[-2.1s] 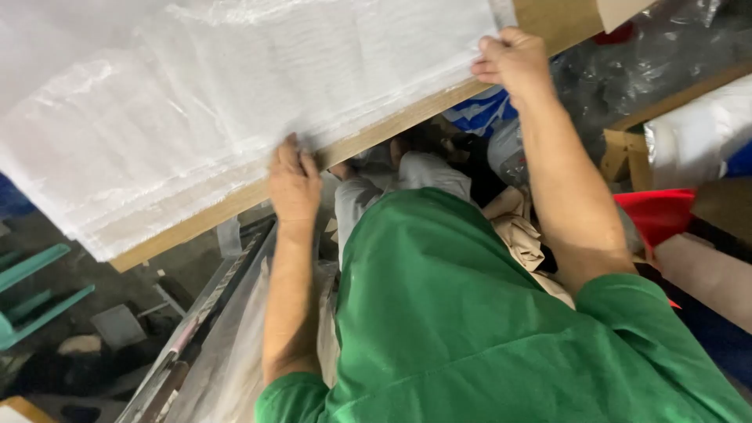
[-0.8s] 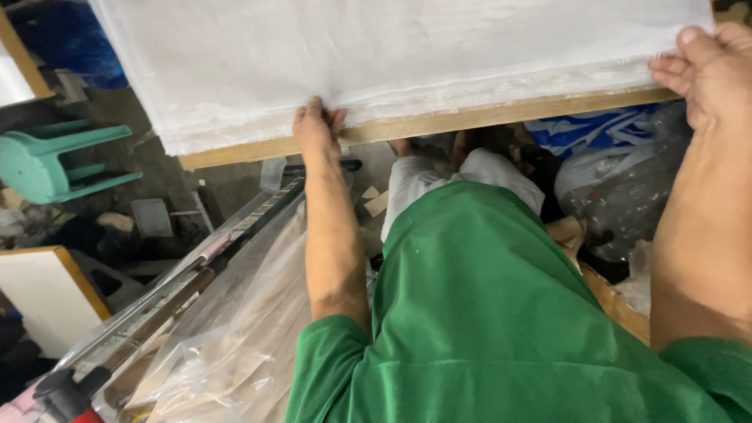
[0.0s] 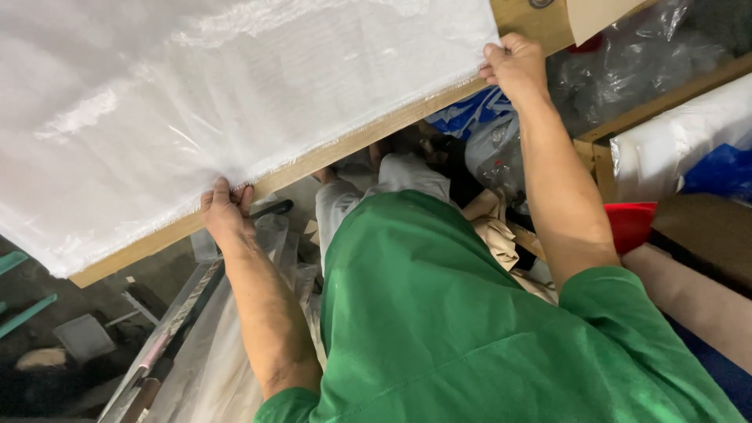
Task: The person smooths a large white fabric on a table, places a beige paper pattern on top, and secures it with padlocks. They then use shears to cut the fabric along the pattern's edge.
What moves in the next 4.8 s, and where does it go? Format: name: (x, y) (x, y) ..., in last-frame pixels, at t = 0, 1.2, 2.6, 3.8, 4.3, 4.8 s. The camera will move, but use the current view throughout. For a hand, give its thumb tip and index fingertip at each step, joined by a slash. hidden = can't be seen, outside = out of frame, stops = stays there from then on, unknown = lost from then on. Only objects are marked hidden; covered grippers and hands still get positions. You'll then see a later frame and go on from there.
large white sheer fabric: (211, 94) (221, 123) (138, 12) outside outside (208, 4)
left hand: (221, 180)/(222, 188) (221, 180)/(229, 189) (327, 136)/(333, 144) (325, 144)/(333, 148) (324, 140)/(331, 144) (326, 137)/(331, 151)
right hand: (487, 47)/(483, 54) (496, 45)/(492, 46) (486, 26)/(475, 41) outside outside unknown

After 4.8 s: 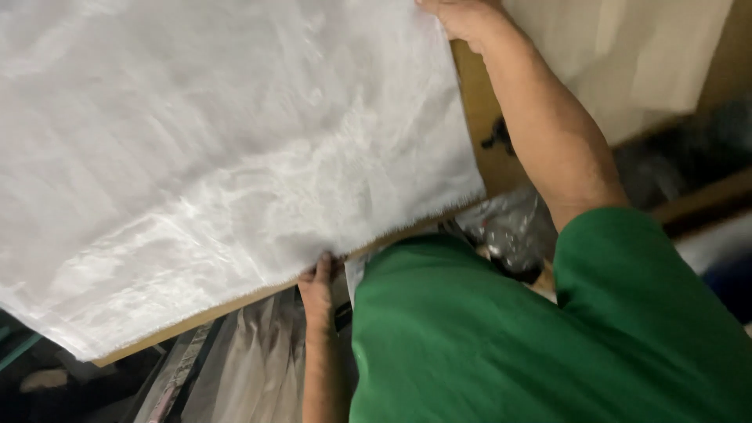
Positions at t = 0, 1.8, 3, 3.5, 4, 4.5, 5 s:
large white sheer fabric: (229, 141) (268, 200) (228, 228) (230, 230) (249, 218) (246, 211) (238, 230)
left hand: (330, 253)/(335, 256) (192, 290)/(207, 288) (73, 346)/(72, 345) (75, 349)/(87, 346) (85, 348)/(101, 346) (83, 351)/(88, 344) (81, 350)/(87, 343)

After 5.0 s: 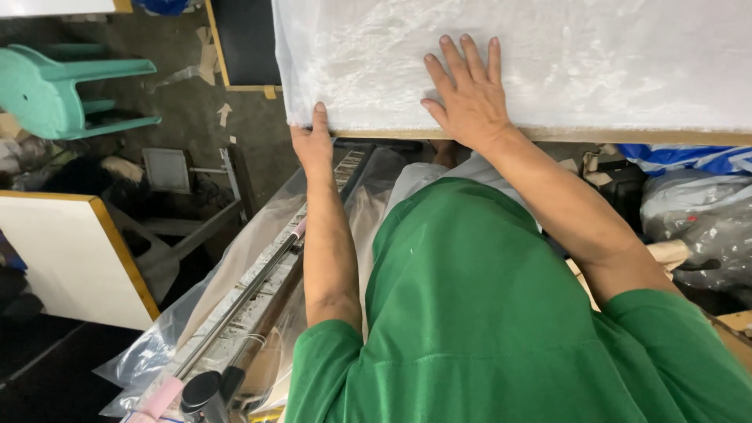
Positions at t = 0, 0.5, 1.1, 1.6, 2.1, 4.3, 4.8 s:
large white sheer fabric: (523, 65) outside stops
small square gray metal weight: hidden hidden hidden hidden hidden outside (394, 69)
left hand: (319, 106)/(305, 108) (372, 113)/(354, 88) (433, 84)/(417, 56) (448, 87)/(418, 48) (445, 86)/(417, 50) (445, 99)/(413, 62) (403, 118)/(377, 91)
right hand: (424, 101)/(429, 57) (413, 102)/(419, 56) (427, 77)/(422, 51) outside unknown

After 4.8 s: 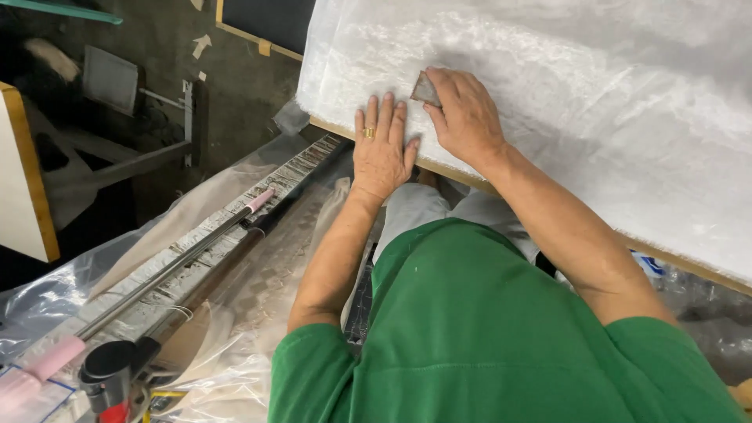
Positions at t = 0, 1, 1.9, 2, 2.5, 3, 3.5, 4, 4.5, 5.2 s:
padlock with orange-brown body: hidden hidden hidden hidden outside outside (729, 233) (750, 241) stops
left hand: (418, 137)/(402, 102) (587, 196)/(612, 163) (600, 200)/(622, 163) (595, 194)/(613, 156) (631, 223)/(641, 186) (652, 210)/(662, 179) (612, 209)/(635, 188) (635, 203)/(664, 176) (711, 125)/outside outside
right hand: (426, 106)/(427, 72) (678, 216)/(729, 205) outside outside unknown

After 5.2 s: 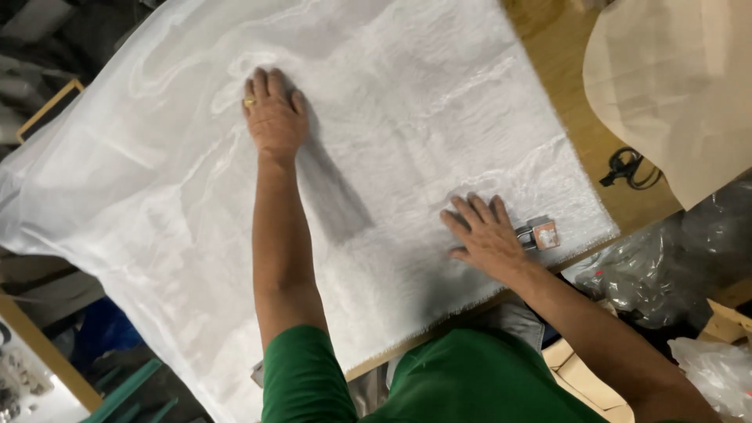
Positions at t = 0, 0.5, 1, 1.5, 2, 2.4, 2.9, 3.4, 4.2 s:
left hand: (297, 95)/(273, 71) (446, 108)/(447, 77) (366, 175)/(351, 150) (259, 226)/(234, 207) (183, 161)/(157, 143) (267, 173)/(249, 155) (190, 233)/(163, 219) (253, 273)/(229, 254) (345, 348)/(328, 324)
right hand: (448, 256)/(444, 211) (451, 251)/(447, 208) (453, 253)/(446, 213) (332, 305)/(315, 266) (337, 303)/(320, 261) (337, 301)/(320, 259) (333, 303)/(315, 261) (331, 301)/(313, 262) (436, 321)/(440, 294)

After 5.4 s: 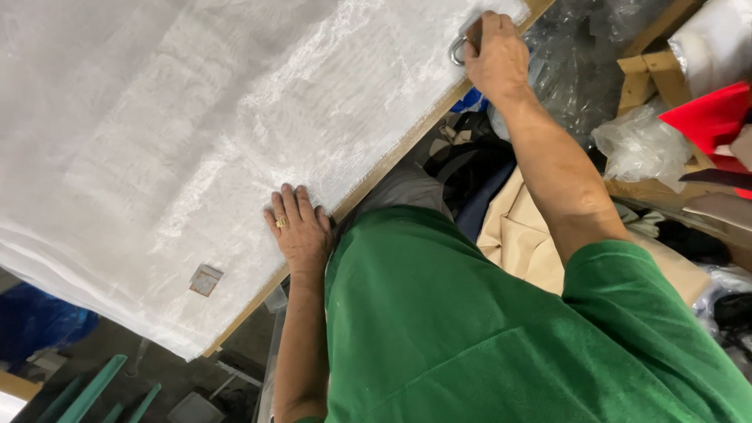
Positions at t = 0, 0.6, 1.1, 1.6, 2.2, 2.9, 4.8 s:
padlock with orange-brown body: (472, 42) (486, 36) (476, 36) (469, 44) (469, 44) (469, 44) hidden
left hand: (317, 206)/(299, 187) (263, 254)/(235, 240) (273, 249)/(249, 233) (362, 157)/(340, 134) (435, 54)/(418, 29) outside (283, 5)/(251, 9)
right hand: (466, 46)/(483, 17) (476, 33)/(495, 21) (483, 25)/outside outside outside outside outside

